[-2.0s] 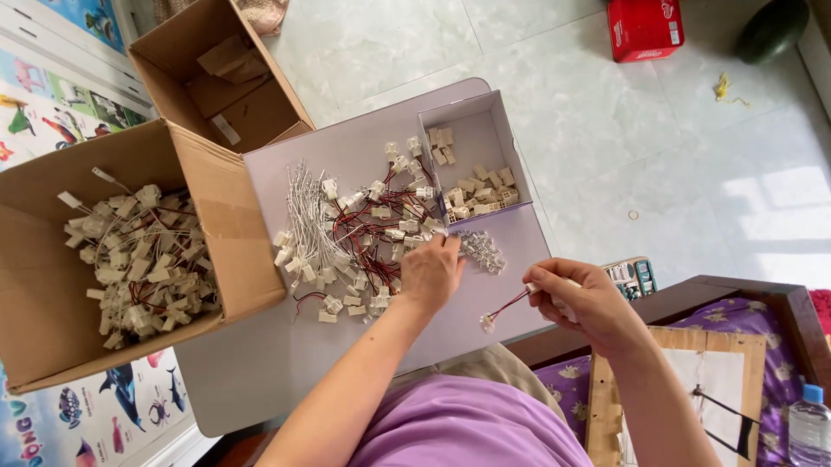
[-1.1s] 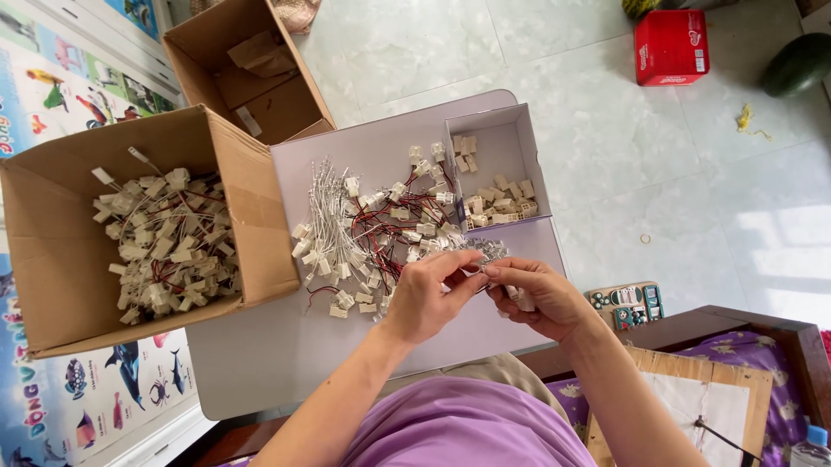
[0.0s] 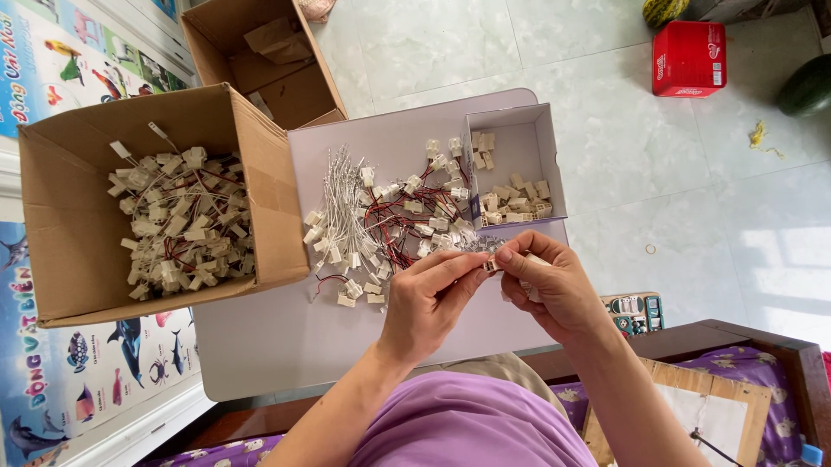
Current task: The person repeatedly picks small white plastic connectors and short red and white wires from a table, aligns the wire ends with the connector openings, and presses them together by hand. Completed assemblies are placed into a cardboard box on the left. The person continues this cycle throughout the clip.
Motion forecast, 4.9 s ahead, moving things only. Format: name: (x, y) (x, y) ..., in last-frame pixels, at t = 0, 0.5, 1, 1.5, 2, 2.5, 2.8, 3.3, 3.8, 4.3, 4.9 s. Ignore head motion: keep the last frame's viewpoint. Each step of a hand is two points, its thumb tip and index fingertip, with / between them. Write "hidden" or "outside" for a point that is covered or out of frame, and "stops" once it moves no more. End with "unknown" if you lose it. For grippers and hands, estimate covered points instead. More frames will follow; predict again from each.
red-black wire with white connector: (490, 265) (484, 264) (482, 263) (449, 303) (385, 330) (457, 342) (437, 344) (464, 299) (460, 284) (465, 284) (469, 281)
white wire with plug: hidden hidden hidden hidden (366, 266) (385, 269) (388, 241) (425, 335) (416, 346) (385, 376) (379, 380)
handful of white plastic connectors: (532, 288) (528, 286) (524, 281) (496, 297) (411, 306) (453, 313) (449, 316) (500, 274) (508, 258) (520, 284) (525, 281)
left hand: (484, 275)/(485, 255) (475, 274)/(475, 256) (476, 276)/(476, 260) (356, 262)/(346, 257) (371, 279)/(381, 281) (386, 278)/(403, 270) (400, 261)/(412, 258) (436, 287)/(450, 293) (440, 276)/(457, 298) (443, 290)/(452, 318) (446, 288)/(452, 315)
right hand: (508, 248)/(508, 259) (502, 251)/(506, 262) (493, 252)/(499, 262) (469, 256)/(465, 274) (382, 285)/(382, 300) (427, 288)/(424, 313) (417, 295)/(412, 315) (475, 233)/(451, 239) (469, 244)/(457, 251) (496, 236)/(477, 255) (497, 238)/(477, 253)

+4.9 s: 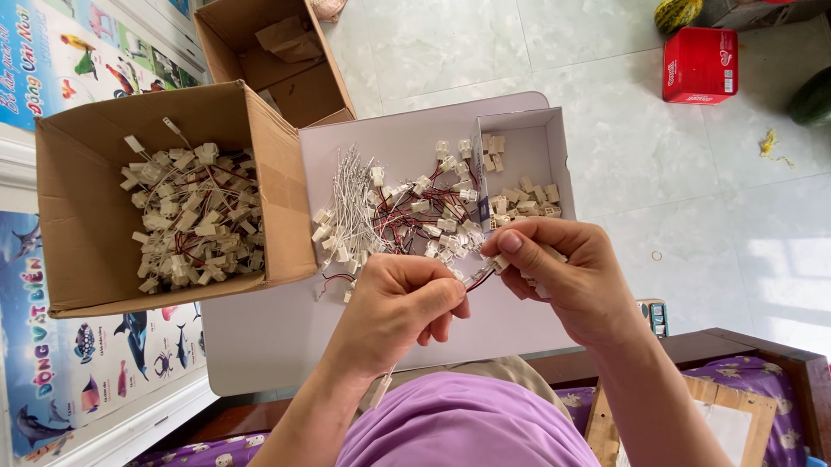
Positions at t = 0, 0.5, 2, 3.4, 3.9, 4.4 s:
red-black wire with white connector: (480, 279) (479, 275) (553, 287) (512, 257) (515, 259) (435, 235)
white wire with plug: (388, 376) (392, 373) (526, 292) (528, 256) (520, 257) (435, 231)
handful of white plastic connectors: (538, 280) (541, 263) hidden (566, 263) (561, 264) hidden
left hand: (457, 285)/(463, 313) (461, 283)/(469, 311) (512, 258)/(511, 269) (529, 259)/(533, 239) (517, 260)/(519, 240) (428, 245)/(438, 231)
right hand: (510, 236)/(489, 251) (496, 245)/(482, 251) (588, 258)/(573, 267) (543, 233)/(542, 241) (534, 235)/(535, 247) (514, 244)/(509, 253)

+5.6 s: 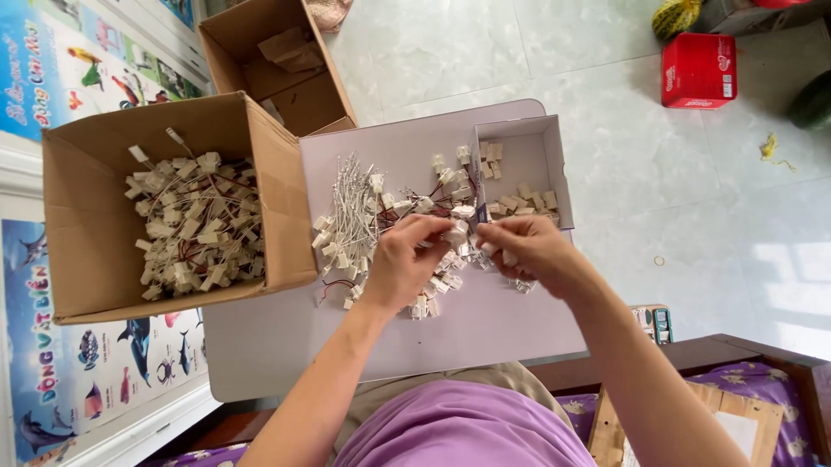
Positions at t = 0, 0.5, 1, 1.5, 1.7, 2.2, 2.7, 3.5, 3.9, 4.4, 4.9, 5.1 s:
red-black wire with white connector: (454, 233) (448, 263) (462, 262) (471, 288) (462, 267) (473, 261) (481, 272) (476, 276) (478, 281) (475, 285) (465, 287) (476, 283)
handful of white plastic connectors: (509, 257) (494, 298) (525, 283) (513, 284) (516, 285) (523, 289) (526, 292) (529, 293) (519, 294) (519, 295) (528, 299) (523, 294)
left hand: (449, 241)/(448, 225) (430, 248)/(445, 239) (464, 279)/(455, 289) (470, 271)/(468, 273) (469, 270)/(461, 272) (470, 268)/(481, 267) (481, 286)/(488, 292) (468, 288)/(477, 294) (476, 297)/(480, 308) (472, 297)/(472, 314) (460, 295)/(464, 307) (471, 297)/(474, 311)
right hand: (482, 227)/(482, 248) (470, 262)/(461, 286) (491, 253)/(480, 249) (483, 246)/(467, 250) (484, 255)/(472, 251) (494, 248)/(478, 256) (500, 252)/(480, 252) (493, 280)/(471, 255) (506, 248)/(491, 250) (498, 249)/(480, 247) (497, 256)/(481, 254) (501, 246)/(482, 246)

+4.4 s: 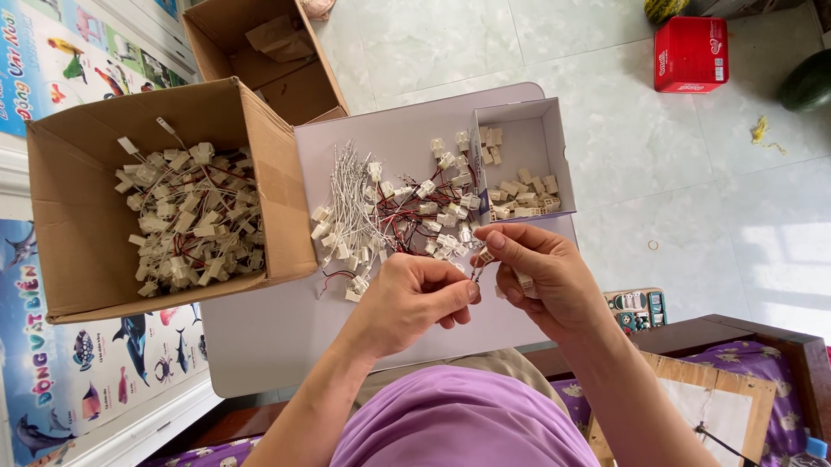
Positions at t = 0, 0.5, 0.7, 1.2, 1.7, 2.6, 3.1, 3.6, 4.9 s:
red-black wire with white connector: (476, 272) (467, 275) (478, 270) (476, 262) (475, 249) (569, 263) (513, 283) (486, 263) (448, 259)
handful of white plastic connectors: (522, 282) (531, 285) (525, 280) (524, 278) (514, 280) (622, 285) (557, 296) (517, 284) (477, 284)
left hand: (474, 284)/(474, 301) (463, 283)/(466, 295) (474, 284)/(477, 299) (473, 273)/(477, 288) (476, 255)/(475, 277) (511, 248)/(510, 251) (525, 252)/(519, 250) (485, 260)/(493, 240) (444, 267)/(444, 245)
right hand: (499, 235)/(480, 234) (499, 242)/(481, 241) (502, 232)/(483, 232) (503, 227)/(486, 225) (486, 235)/(474, 231) (610, 243)/(594, 247) (538, 256)/(521, 258) (501, 253)/(491, 260) (459, 247)/(459, 255)

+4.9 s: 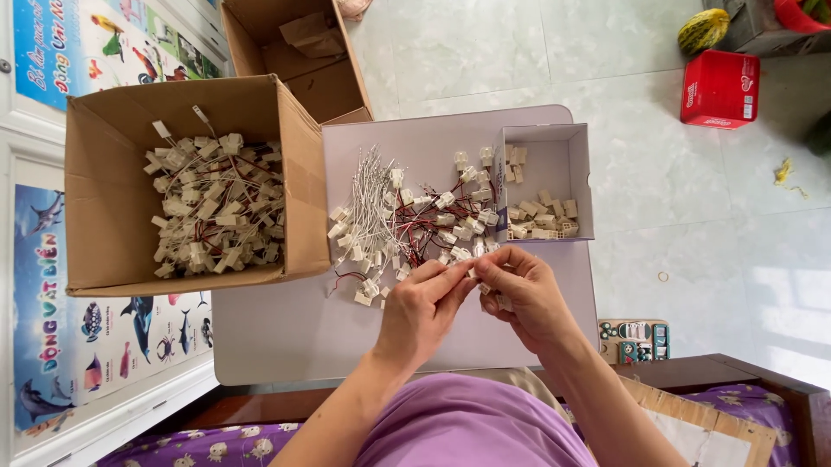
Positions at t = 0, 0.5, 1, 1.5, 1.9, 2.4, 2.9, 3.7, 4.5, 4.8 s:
red-black wire with white connector: (473, 271) (473, 301) (425, 300) (420, 322) (437, 359) (446, 293) (450, 295) (449, 270) (491, 267) (529, 281)
white wire with plug: hidden (377, 267) (401, 251) (412, 243) (390, 281) (399, 335) (384, 348) (389, 356) (443, 339) (463, 333)
handful of white plastic connectors: (499, 298) (513, 293) (440, 304) (451, 298) (462, 293) (478, 284) (490, 284) hidden hidden hidden
left hand: (469, 279)/(471, 257) (383, 281)/(372, 275) (401, 275)/(403, 279) (402, 270)/(410, 281) (364, 237)/(374, 236) (438, 275)/(450, 281) (436, 282)/(439, 294) (448, 281)/(452, 300) (496, 279)/(484, 297) (529, 280)/(525, 298)
right hand: (485, 261)/(483, 269) (497, 255)/(489, 275) (416, 276)/(408, 281) (417, 286)/(415, 298) (416, 316)/(416, 326) (448, 255)/(440, 260) (467, 243)/(453, 256) (455, 258)/(445, 254) (499, 257)/(490, 258) (541, 258)/(522, 266)

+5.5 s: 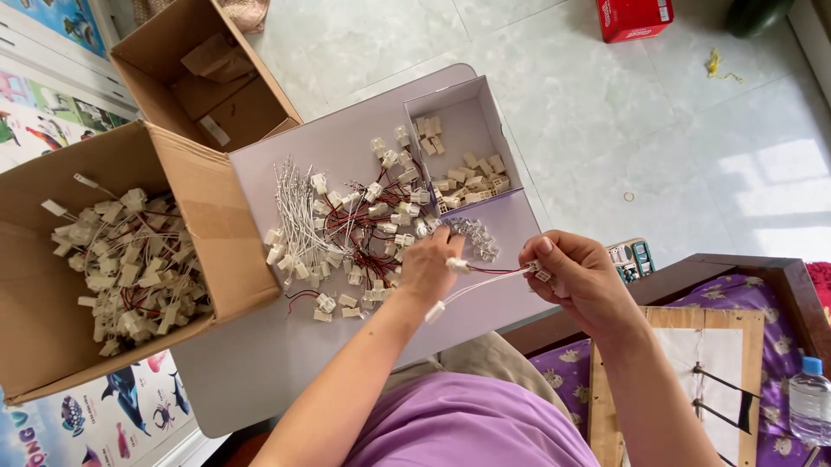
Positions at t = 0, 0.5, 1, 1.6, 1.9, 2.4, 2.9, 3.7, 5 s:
red-black wire with white connector: (491, 270) (459, 287) (440, 275) (431, 265) (428, 260) hidden hidden hidden hidden
white wire with plug: (475, 287) (442, 309) (396, 335) (412, 273) (275, 296) (43, 333) hidden hidden hidden
red-black wire with white connector: hidden hidden hidden hidden hidden hidden (366, 216) (361, 280) (396, 292)
handful of white plastic connectors: (543, 275) (509, 287) (482, 294) (471, 285) (472, 264) (461, 265) (430, 270) hidden (452, 289)
left hand: (455, 258)/(449, 252) (445, 227)/(444, 221) (434, 265)/(433, 252) (426, 281)/(420, 259) (419, 275)/(418, 259) (146, 239)/(126, 226) (365, 222)/(361, 217) (346, 251)/(359, 248) (397, 308)/(394, 316)
right hand: (545, 241)/(526, 261) (490, 254)/(473, 266) (463, 253)/(446, 268) (454, 238)/(453, 244) (437, 245)/(447, 252) (456, 216)/(444, 239) (412, 224)/(391, 247) (392, 302)/(382, 298) (421, 286)/(401, 262)

